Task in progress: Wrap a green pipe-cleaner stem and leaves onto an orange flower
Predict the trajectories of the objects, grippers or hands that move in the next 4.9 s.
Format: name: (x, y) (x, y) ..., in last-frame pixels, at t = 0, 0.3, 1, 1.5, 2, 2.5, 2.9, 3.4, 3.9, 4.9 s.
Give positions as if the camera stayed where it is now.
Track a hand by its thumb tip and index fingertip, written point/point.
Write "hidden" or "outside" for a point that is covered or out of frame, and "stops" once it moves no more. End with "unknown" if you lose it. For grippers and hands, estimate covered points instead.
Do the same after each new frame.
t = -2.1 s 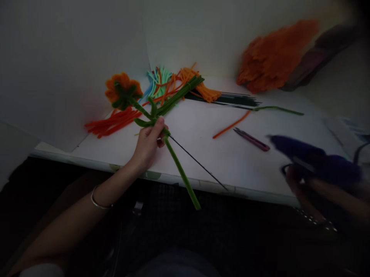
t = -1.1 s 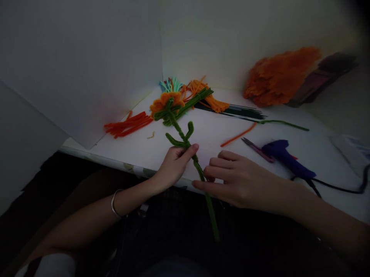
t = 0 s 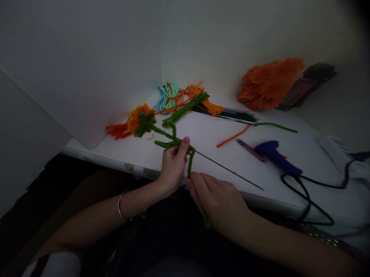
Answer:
orange pipe-cleaner flower with green stem: (175, 141) (183, 143) (177, 143) (175, 141) (179, 144) (179, 145) (179, 144) (191, 151) (179, 146) (167, 139)
left hand: (189, 137)/(185, 156) (201, 145)/(193, 161) (198, 145)/(193, 162) (191, 139)/(188, 156) (199, 143)/(194, 162) (198, 147)/(194, 164) (194, 142)/(190, 162) (209, 157)/(192, 171) (204, 146)/(190, 168) (200, 136)/(196, 159)
right hand: (195, 183)/(194, 191) (227, 150)/(226, 155) (222, 169)/(224, 175) (195, 186)/(198, 194) (217, 156)/(228, 172) (223, 169)/(235, 183) (210, 163)/(213, 179) (213, 162)/(216, 176) (211, 168)/(210, 177) unknown

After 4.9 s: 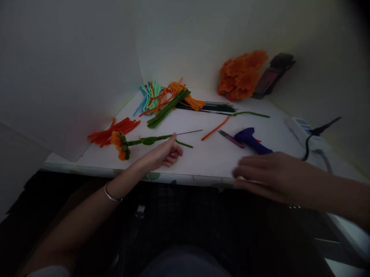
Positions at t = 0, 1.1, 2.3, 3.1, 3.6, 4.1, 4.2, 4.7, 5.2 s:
orange pipe-cleaner flower with green stem: (151, 140) (154, 139) (154, 139) (154, 139) (154, 139) (154, 139) (154, 139) (150, 139) (158, 144)
left hand: (182, 133)/(182, 154) (213, 171)/(210, 186) (228, 241)/(225, 248) (210, 187)/(207, 197) (179, 145)/(175, 150) unknown

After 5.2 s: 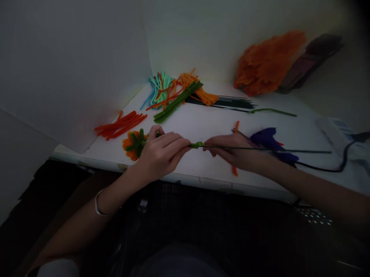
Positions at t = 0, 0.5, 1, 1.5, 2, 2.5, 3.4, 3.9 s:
orange pipe-cleaner flower with green stem: (162, 142) (168, 152) (169, 157) (169, 157) (165, 156) (171, 154) (163, 155) (167, 158)
left hand: (187, 148)/(189, 146) (192, 165)/(195, 165) (195, 169)/(196, 171) (192, 167)/(195, 169) (188, 157)/(194, 159) (194, 163)/(199, 161) (189, 158)/(196, 156) (196, 170)/(203, 170)
right hand: (207, 149)/(205, 152) (226, 153)/(225, 160) (231, 161)/(225, 168) (237, 168)/(230, 174) (214, 186)/(217, 196) (221, 162)/(227, 171) (210, 177)/(211, 187) (221, 169)/(231, 179)

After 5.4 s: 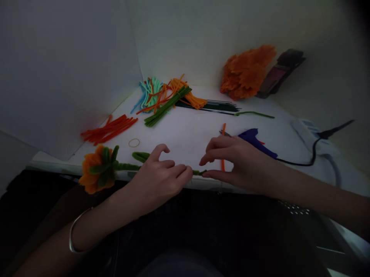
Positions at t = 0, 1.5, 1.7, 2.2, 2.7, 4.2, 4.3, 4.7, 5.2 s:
orange pipe-cleaner flower with green stem: (151, 166) (159, 157) (159, 157) (153, 156) (152, 158) (147, 154) (147, 152) (150, 149) (158, 145)
left hand: (179, 170)/(188, 171) (185, 171)/(194, 175) (184, 167)/(198, 172) (185, 157)/(190, 157) (187, 159)/(191, 161) (178, 157)/(180, 158) (175, 154)/(179, 154) (178, 148)/(182, 147) (148, 119)/(146, 119)
right hand: (205, 174)/(201, 166) (203, 178)/(205, 181) (207, 177)/(200, 176) (202, 165)/(202, 151) (194, 163)/(200, 152) (182, 152)/(187, 161) (182, 152)/(183, 160) (196, 157)/(188, 157) (163, 113)/(159, 113)

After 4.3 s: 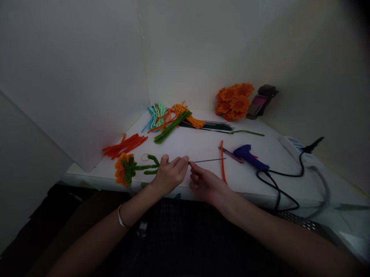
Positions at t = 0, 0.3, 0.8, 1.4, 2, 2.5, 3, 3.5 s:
orange pipe-cleaner flower with green stem: (157, 165) (159, 163) (166, 159) stops
left hand: (184, 165)/(187, 165) (185, 161)/(188, 160) (159, 137)/(158, 137) (160, 133)/(162, 136) (183, 131)/(182, 119) (171, 142)/(178, 131) (170, 134)/(176, 128) (163, 135)/(161, 137)
right hand: (190, 162)/(190, 170) (202, 163)/(196, 165) (170, 132)/(167, 132) (168, 134)/(165, 132) (169, 132)/(168, 132) (190, 126)/(187, 125) (217, 127)/(216, 127) (170, 132)/(168, 132)

